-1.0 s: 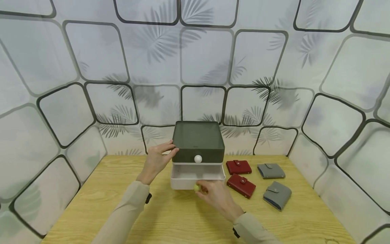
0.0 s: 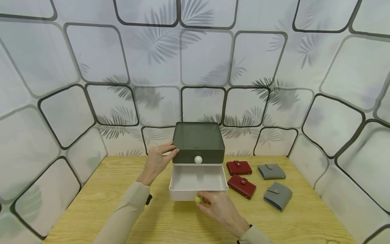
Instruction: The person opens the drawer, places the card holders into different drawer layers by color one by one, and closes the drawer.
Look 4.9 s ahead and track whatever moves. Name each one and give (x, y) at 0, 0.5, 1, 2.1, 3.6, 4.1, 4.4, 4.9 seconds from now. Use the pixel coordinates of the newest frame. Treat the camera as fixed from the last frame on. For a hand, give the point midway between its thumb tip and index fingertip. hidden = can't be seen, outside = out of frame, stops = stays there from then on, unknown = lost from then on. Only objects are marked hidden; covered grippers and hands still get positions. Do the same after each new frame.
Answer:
right hand: (197, 201) (197, 202) (198, 202) (197, 203) (238, 171) (240, 182) (239, 185) (239, 188)

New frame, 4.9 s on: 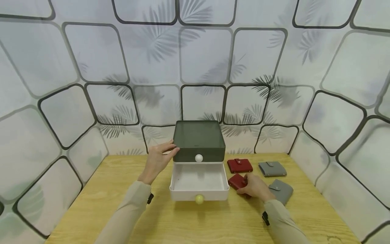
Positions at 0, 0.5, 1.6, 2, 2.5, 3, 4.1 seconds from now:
red card holder: (239, 182) (239, 183) (240, 171) (231, 173) (214, 176) (201, 177) (195, 182)
right hand: (240, 186) (241, 184) (240, 170) (232, 172) (215, 176) (202, 177) (200, 170)

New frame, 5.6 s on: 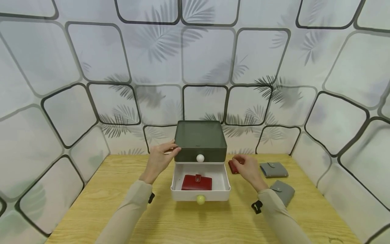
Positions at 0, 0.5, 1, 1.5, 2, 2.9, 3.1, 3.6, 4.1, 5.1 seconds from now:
right hand: (232, 159) (236, 161) (238, 163) (236, 166) (237, 168) (238, 169) (238, 167) (239, 164) (242, 161) (242, 165)

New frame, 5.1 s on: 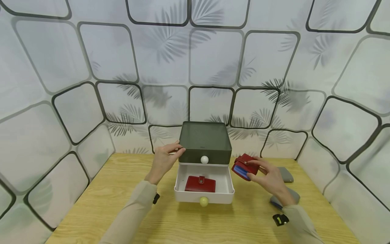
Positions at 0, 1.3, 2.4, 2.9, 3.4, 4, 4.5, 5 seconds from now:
red card holder with blue cards: (246, 167) (214, 178) (209, 177) stops
right hand: (247, 168) (212, 178) (209, 182) (209, 189) (204, 199) (204, 204) (203, 203) (203, 198)

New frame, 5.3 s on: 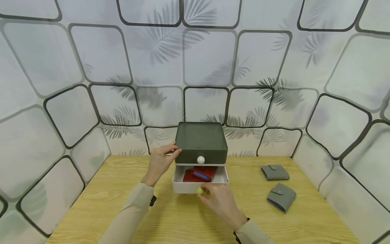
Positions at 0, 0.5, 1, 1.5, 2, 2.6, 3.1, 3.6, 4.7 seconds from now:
white drawer with yellow knob: (200, 181) (200, 176) (199, 173) stops
right hand: (200, 193) (199, 184) (199, 178) (199, 174) (202, 179) (199, 185) (198, 184) (198, 184) (197, 198)

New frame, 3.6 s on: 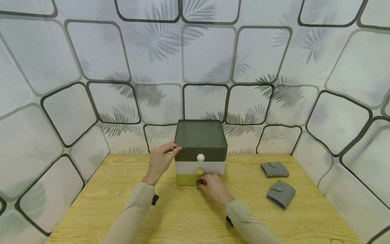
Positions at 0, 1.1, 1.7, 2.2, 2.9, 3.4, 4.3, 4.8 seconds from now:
yellow drawer with dark knob: (199, 180) (199, 186) (200, 189) (200, 191) stops
right hand: (198, 182) (197, 196) (199, 201) (199, 207) (198, 208) (198, 211) (198, 211) (206, 204)

